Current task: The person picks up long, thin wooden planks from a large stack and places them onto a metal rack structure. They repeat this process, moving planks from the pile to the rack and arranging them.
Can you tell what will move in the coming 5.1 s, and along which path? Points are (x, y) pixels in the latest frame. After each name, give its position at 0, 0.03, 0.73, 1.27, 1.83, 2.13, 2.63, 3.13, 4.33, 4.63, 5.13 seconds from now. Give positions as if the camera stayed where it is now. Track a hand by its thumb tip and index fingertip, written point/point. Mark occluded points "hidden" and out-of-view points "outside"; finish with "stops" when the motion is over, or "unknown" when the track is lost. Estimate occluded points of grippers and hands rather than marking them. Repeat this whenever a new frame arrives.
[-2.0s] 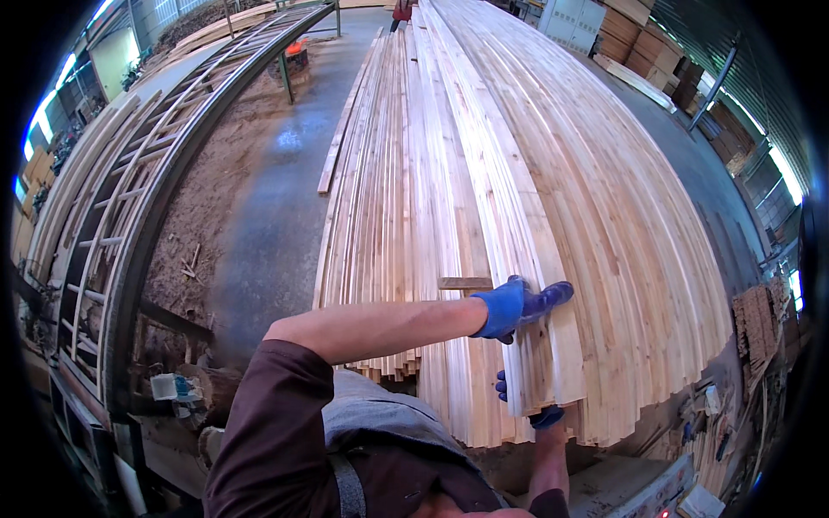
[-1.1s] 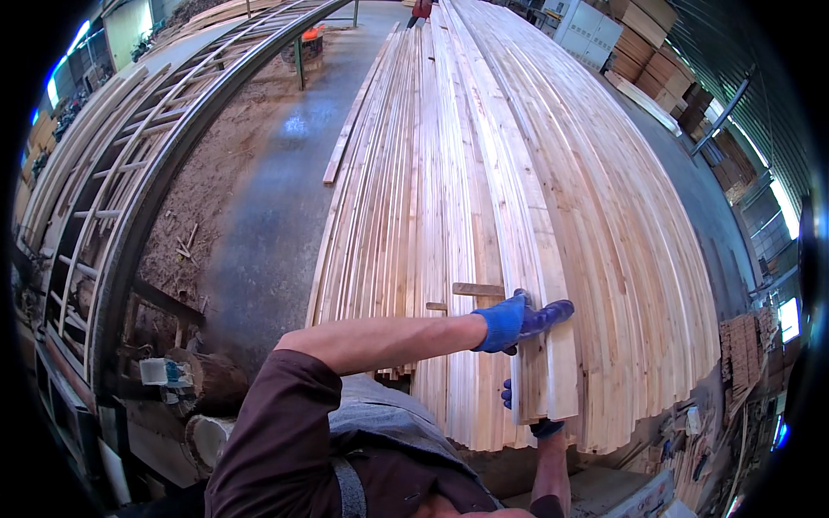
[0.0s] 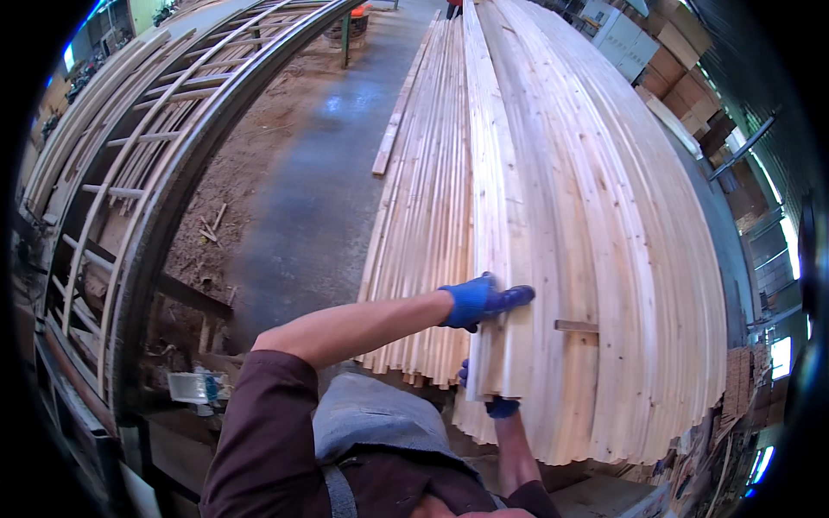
bundle of long pale wooden planks: (495, 194) (491, 195) (368, 183) (297, 132) (272, 114) (229, 122) (186, 140) (195, 153) (112, 244) stops
left hand: (542, 295)/(513, 307) (517, 292)/(493, 303) (338, 262)/(347, 277) (234, 269)/(248, 277) (190, 224)/(196, 237) (133, 229)/(138, 241) (109, 239)/(114, 245) (119, 259)/(122, 265) (129, 220)/(129, 227) (133, 224)/(133, 225) (126, 216)/(127, 223)
right hand: (508, 363)/(479, 359) (487, 359)/(458, 356) (341, 335)/(331, 334) (273, 255)/(265, 263) (224, 180)/(215, 182) (172, 172)/(162, 178) (137, 182)/(130, 196) (155, 125)/(164, 102) (153, 144)/(131, 144) (149, 143)/(130, 147) (145, 145)/(127, 148)

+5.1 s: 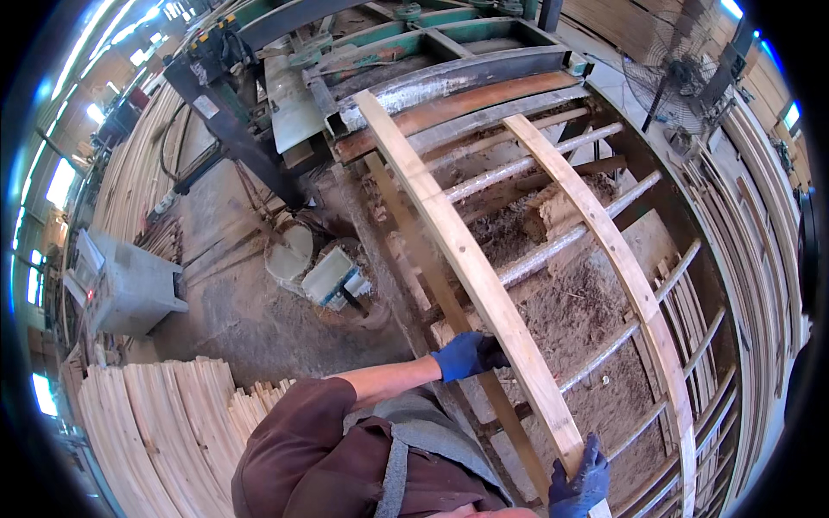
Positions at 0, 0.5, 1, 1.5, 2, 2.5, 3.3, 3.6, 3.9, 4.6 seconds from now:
bundle of long pale wooden planks: (490, 304) (500, 290) (553, 281) (571, 315) (576, 340) (566, 351) (543, 324) (538, 302) (542, 310) (509, 354)
single long thin wooden plank: (456, 317) (456, 317) (456, 317) (456, 317) (456, 317) (526, 395) (487, 372) (474, 364) (477, 368) (448, 370)
left hand: (508, 361)/(511, 348) (520, 357)/(515, 346) (564, 337)/(538, 330) (552, 354)/(542, 331) (544, 359)/(542, 334) (489, 377)/(506, 357) (476, 372)/(478, 361) (468, 354)/(471, 349) (466, 347)/(467, 342) (514, 341)/(523, 307)
right hand: (560, 465)/(594, 433) (577, 460)/(615, 423) (638, 341)/(651, 335) (630, 352)/(633, 353) (615, 368)/(640, 341) (608, 372)/(619, 363) (609, 381)/(619, 376) (609, 380)/(614, 377) (607, 382)/(610, 380) (620, 381)/(651, 362)

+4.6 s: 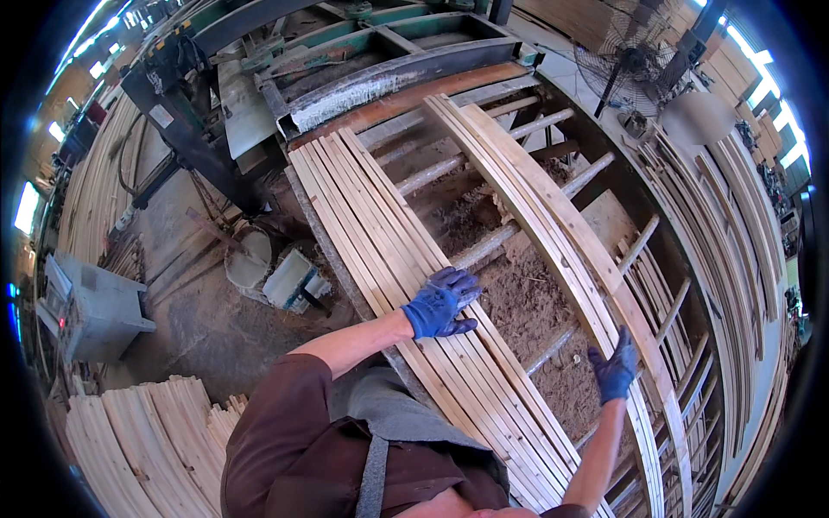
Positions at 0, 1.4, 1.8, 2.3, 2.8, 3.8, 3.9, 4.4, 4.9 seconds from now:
bundle of long pale wooden planks: (473, 337) (421, 261) (399, 249) (405, 249) (417, 261) (416, 265) (441, 321) (473, 334) (488, 365)
single long thin wooden plank: (412, 356) (380, 292) (360, 296) (359, 314) (368, 323) (388, 345) (436, 413) stops
left hand: (476, 323)/(481, 289) (362, 140)/(345, 132) (343, 157)/(339, 138) (358, 150)/(352, 130) (349, 164)/(347, 128) (363, 153)/(361, 126) (399, 178)/(405, 145) (438, 216)/(446, 195) (438, 215)/(441, 194)
right hand: (590, 354)/(619, 333) (521, 337)/(520, 322) (516, 363)/(511, 352) (522, 364)/(515, 356) (526, 356)/(522, 349) (530, 302)/(519, 319) (530, 333)/(526, 313) (457, 414)/(473, 407) (451, 417)/(477, 409)

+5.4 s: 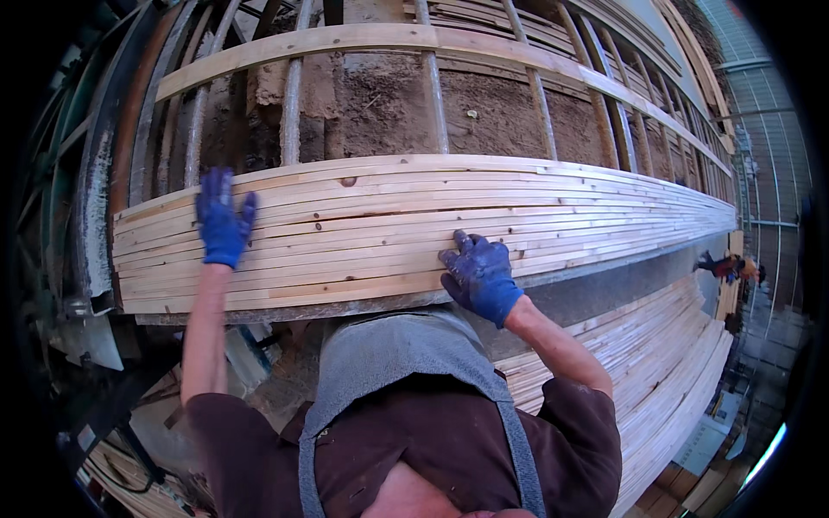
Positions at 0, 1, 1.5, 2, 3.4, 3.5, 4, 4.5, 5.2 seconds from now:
bundle of long pale wooden planks: (427, 227) (446, 222) (437, 219) (391, 221) outside stops
right hand: (451, 278)/(449, 255) (468, 244)/(466, 216) (466, 217)/(465, 194) (463, 187)/(463, 169) outside outside outside outside outside

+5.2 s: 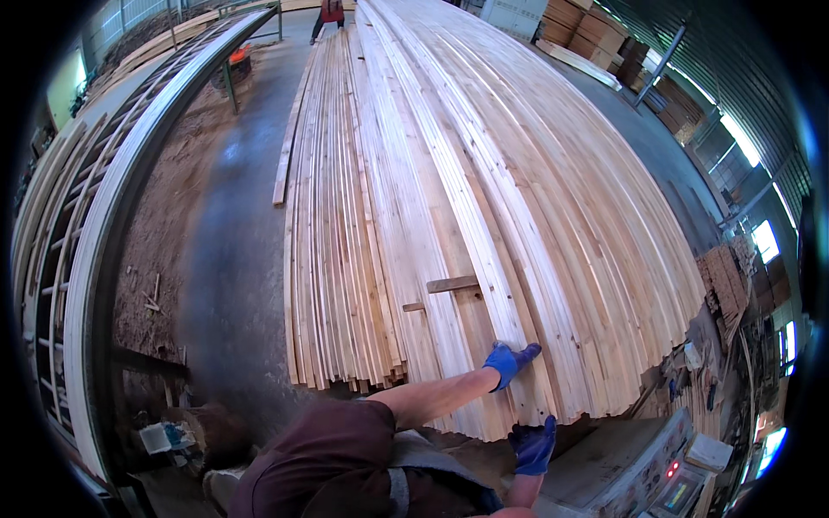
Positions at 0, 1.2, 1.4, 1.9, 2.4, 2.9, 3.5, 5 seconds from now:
bundle of long pale wooden planks: (466, 214) (439, 240) (436, 241) (438, 236) (429, 224) (433, 235) (449, 252) (218, 217)
left hand: (539, 349)/(503, 350) (499, 359)/(476, 361) (498, 361)/(472, 360) (500, 368)/(466, 361) (502, 365)/(466, 355) (500, 365)/(474, 359) (493, 360)/(482, 363) (207, 298)/(227, 297)
right hand: (551, 418)/(532, 416) (593, 410)/(618, 400) (592, 408)/(615, 399) (606, 413)/(624, 401) (678, 392)/(673, 387) (602, 432)/(597, 433) (525, 409)/(534, 396) (201, 346)/(222, 327)

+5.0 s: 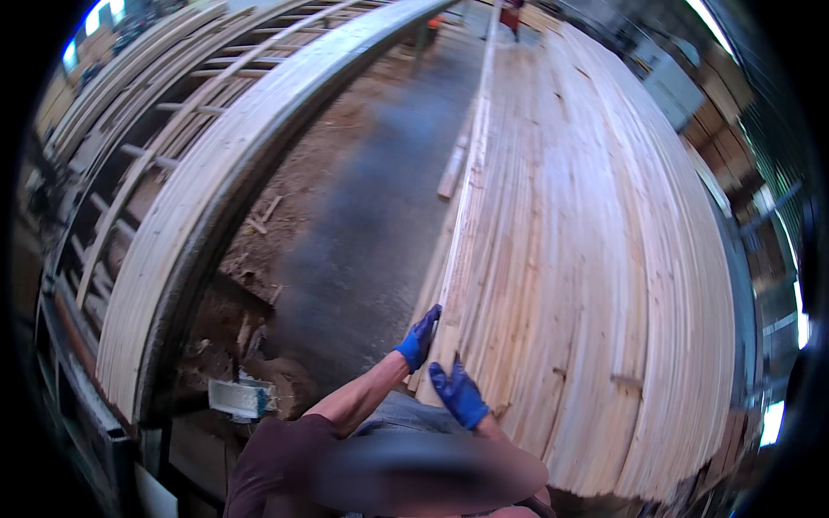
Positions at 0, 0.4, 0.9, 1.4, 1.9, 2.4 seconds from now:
bundle of long pale wooden planks: (466, 220) (363, 163) (302, 205) (155, 210) (172, 164) (171, 149)
left hand: (437, 308)/(453, 314) (299, 284)/(312, 292) (208, 315)/(217, 315) (112, 233)/(114, 256) (114, 270)/(114, 284) (113, 259)/(108, 272)
right hand: (435, 370)/(453, 351) (342, 290)/(330, 293) (344, 180)/(344, 175) (222, 121)/(218, 130) (177, 170)/(181, 178) (166, 171)/(170, 183)

